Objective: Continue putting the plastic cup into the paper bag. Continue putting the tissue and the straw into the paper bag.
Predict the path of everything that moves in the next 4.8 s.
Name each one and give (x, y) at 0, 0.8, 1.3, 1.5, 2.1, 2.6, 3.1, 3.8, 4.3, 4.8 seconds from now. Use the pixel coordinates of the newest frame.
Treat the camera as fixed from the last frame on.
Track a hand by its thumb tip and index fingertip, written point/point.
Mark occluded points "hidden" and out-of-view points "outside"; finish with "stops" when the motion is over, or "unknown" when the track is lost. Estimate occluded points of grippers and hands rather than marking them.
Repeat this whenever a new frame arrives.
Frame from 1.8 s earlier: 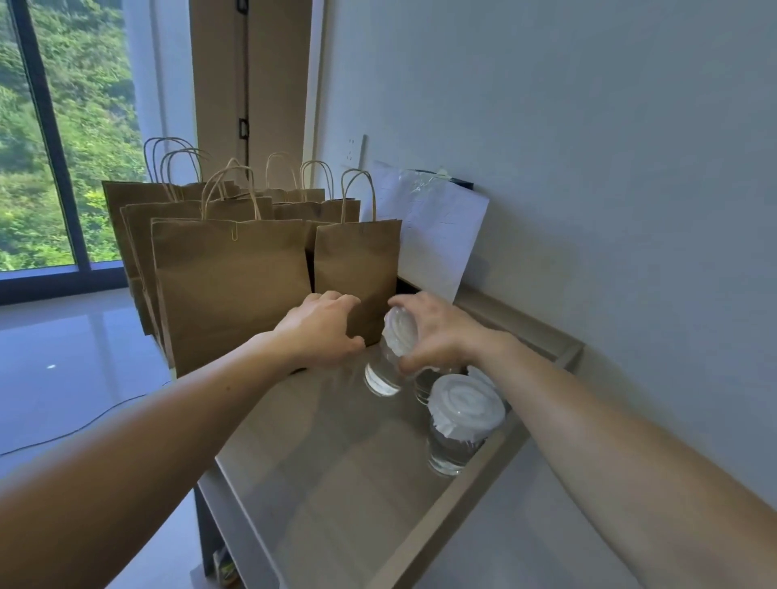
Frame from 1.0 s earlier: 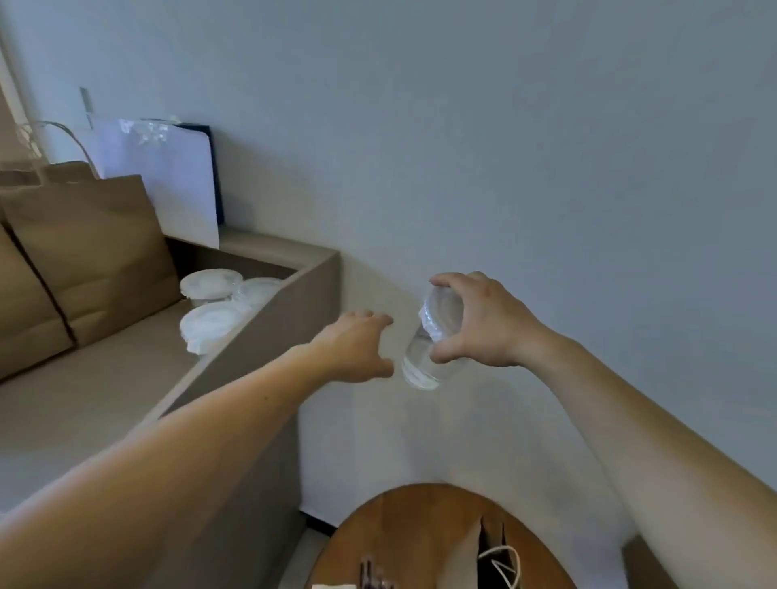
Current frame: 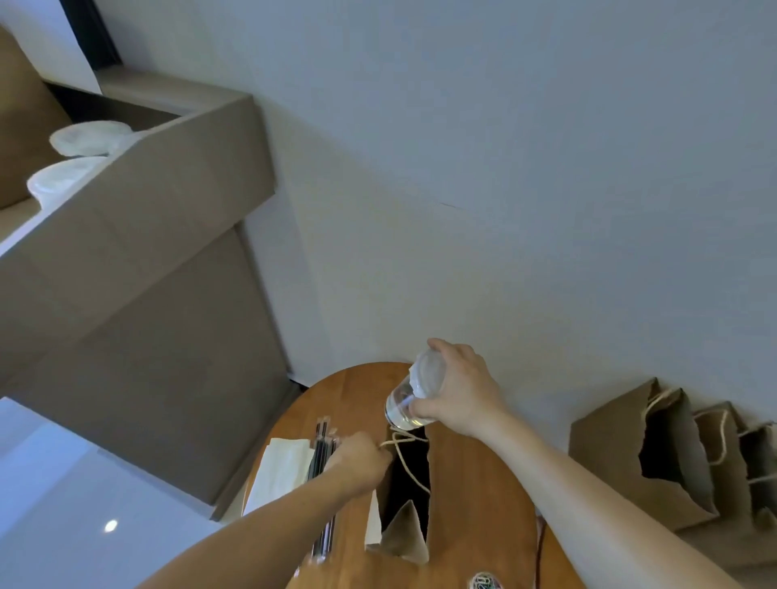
clear lidded plastic cup: (414, 391) (405, 471) (404, 477) (403, 479) (402, 488) hidden hidden hidden hidden hidden
brown paper bag: (401, 500) (421, 496) (419, 473) (418, 479) (406, 501) (400, 494) stops
left hand: (382, 451)/(380, 471) (377, 444)/(377, 464) (365, 455)/(365, 466) (361, 454)/(361, 465) (385, 484)/(379, 459) (295, 417)/(295, 414) (254, 450)/(254, 446) (248, 477)/(249, 468) (257, 472)/(252, 469) (274, 463)/(276, 468)
right hand: (411, 407)/(429, 337) (412, 499)/(401, 438) (395, 484)/(395, 459) (396, 487)/(396, 457) (423, 475)/(425, 467) (314, 412)/(315, 420) (286, 486)/(290, 495) (295, 490)/(294, 508) (280, 492)/(283, 488) (312, 472)/(308, 472)

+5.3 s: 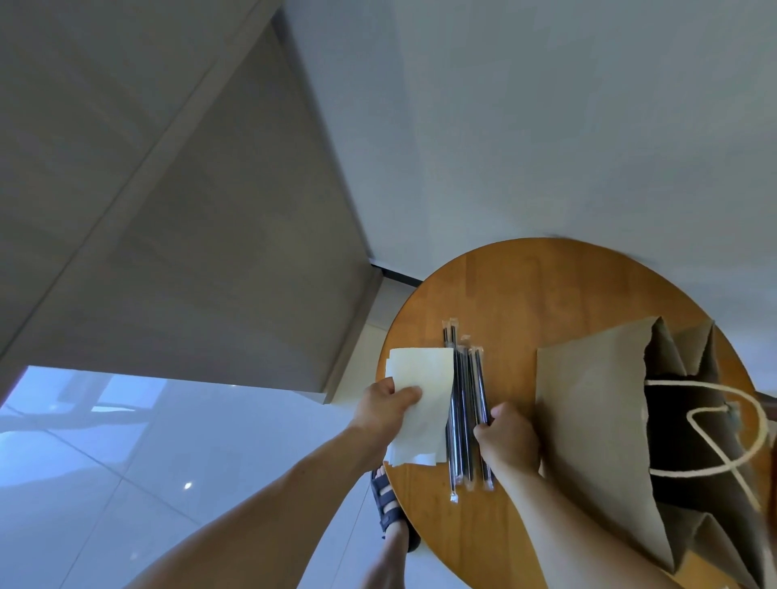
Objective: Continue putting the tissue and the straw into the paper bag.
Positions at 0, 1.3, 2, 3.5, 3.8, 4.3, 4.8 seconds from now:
brown paper bag: (637, 443) (637, 443) (637, 443) (647, 432) (652, 435) (645, 453) (641, 441)
white tissue: (420, 403) (573, 310) outside (622, 448) (619, 447) (676, 456) hidden
wrapped black straw: (482, 415) (566, 321) outside (609, 447) (616, 447) (653, 464) hidden
left hand: (418, 386)/(417, 388) (571, 288)/(580, 285) outside/(773, 233) (586, 427)/(580, 444) (576, 426)/(570, 442) (645, 446)/(616, 419) outside/(747, 504)
right hand: (483, 426)/(487, 417) (562, 331)/(608, 298) outside (608, 409)/(597, 416) (608, 418)/(603, 414) outside (731, 409)/(658, 442)

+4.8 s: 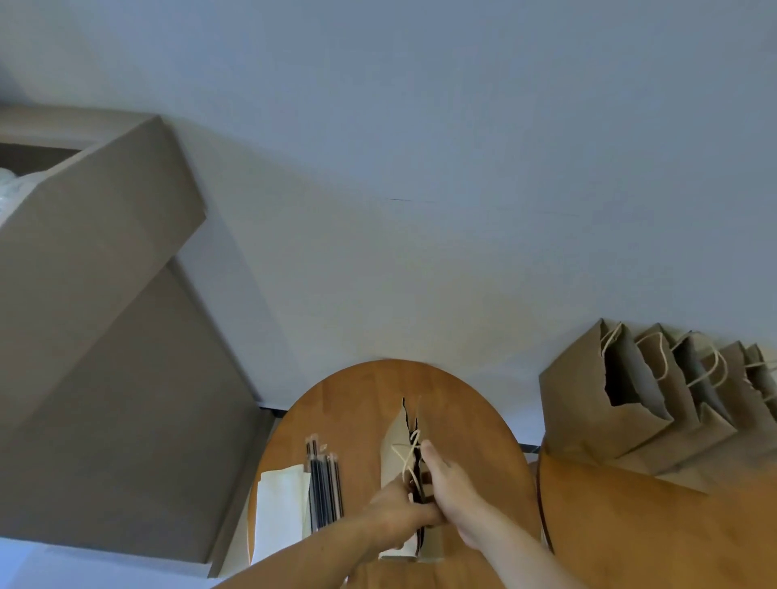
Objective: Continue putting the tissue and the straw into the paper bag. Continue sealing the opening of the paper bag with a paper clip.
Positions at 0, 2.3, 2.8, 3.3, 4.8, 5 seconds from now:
brown paper bag: (408, 480) (450, 464) (448, 466) (447, 465) (428, 466) (428, 466)
paper clip: hidden hidden hidden (488, 529) (423, 425) (423, 425)
left hand: (446, 518)/(442, 492) (420, 435)/(425, 433) (417, 438)/(423, 433) (420, 432)/(416, 439) (414, 427)/(409, 437) (412, 426)/(409, 436)
right hand: (424, 438)/(401, 471) (506, 534)/(500, 545) unknown

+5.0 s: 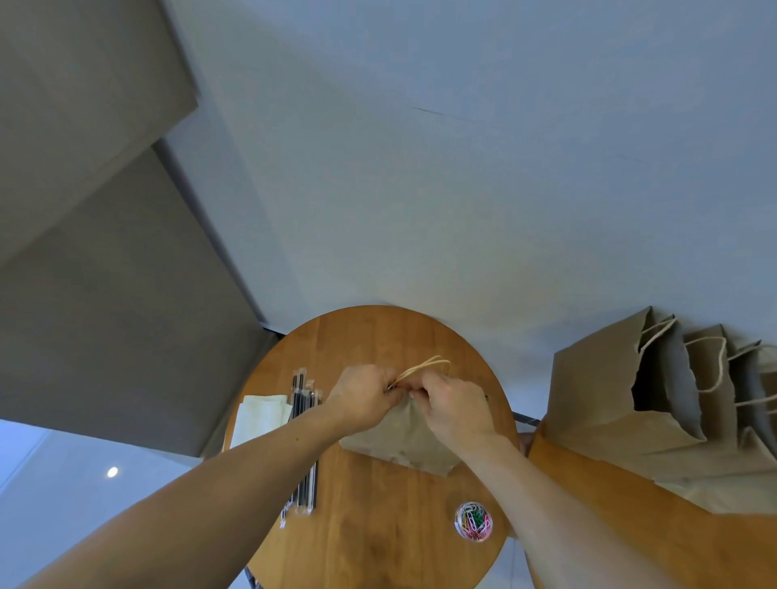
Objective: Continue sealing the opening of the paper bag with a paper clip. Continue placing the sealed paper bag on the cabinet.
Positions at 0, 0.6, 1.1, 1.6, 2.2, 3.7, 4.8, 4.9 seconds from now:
brown paper bag: (407, 431) (410, 431) (414, 429) (413, 426) (267, 403) outside outside outside
left hand: (398, 386)/(393, 395) (402, 386)/(393, 399) (353, 414)/(350, 364) (345, 402)/(338, 420) (113, 373)/(137, 378) outside outside outside
right hand: (412, 386)/(412, 381) (408, 389)/(421, 393) (456, 437)/(485, 377) (462, 409)/(464, 412) (364, 330)/(369, 338) outside outside outside

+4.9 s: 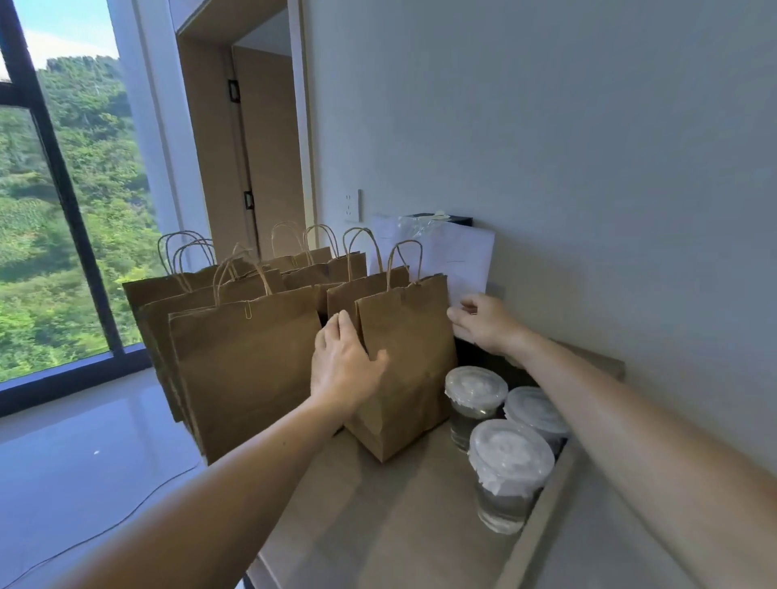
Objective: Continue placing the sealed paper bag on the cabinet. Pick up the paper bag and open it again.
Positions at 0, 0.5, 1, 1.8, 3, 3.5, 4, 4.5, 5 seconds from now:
left hand: (383, 345)/(338, 310) (633, 510)/(578, 435) unknown
right hand: (448, 310)/(459, 303) (670, 503)/(689, 462) unknown

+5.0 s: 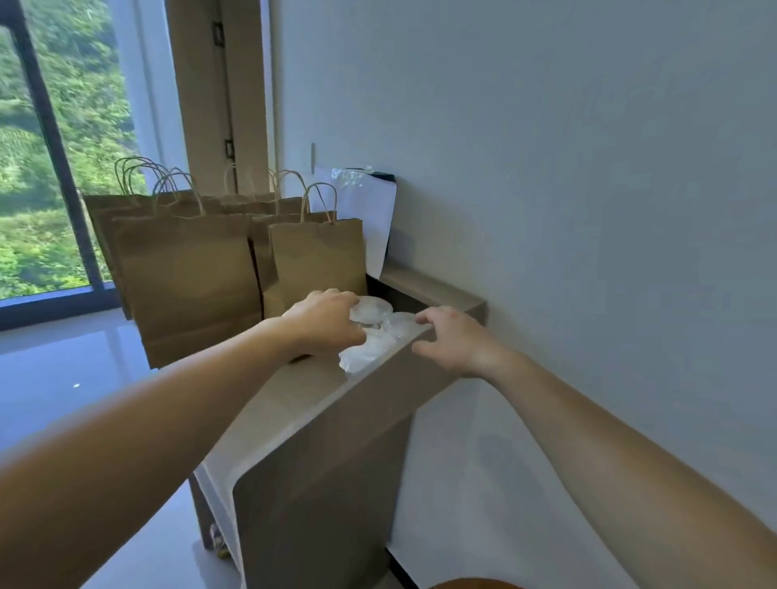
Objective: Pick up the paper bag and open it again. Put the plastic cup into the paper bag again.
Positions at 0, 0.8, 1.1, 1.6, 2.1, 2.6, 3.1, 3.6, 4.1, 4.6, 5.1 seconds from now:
clear lidded plastic cup: (370, 311) (359, 317) (359, 293) (512, 309) outside outside outside outside outside outside outside
left hand: (357, 330)/(357, 303) (311, 335)/(308, 307) (315, 316)/(311, 294) (454, 333)/(451, 303) (573, 583)/(567, 524) outside outside outside outside outside outside
right hand: (414, 344)/(416, 317) (342, 325)/(361, 296) (347, 291)/(364, 259) (496, 297)/(526, 240) outside/(672, 516) outside outside outside outside outside outside

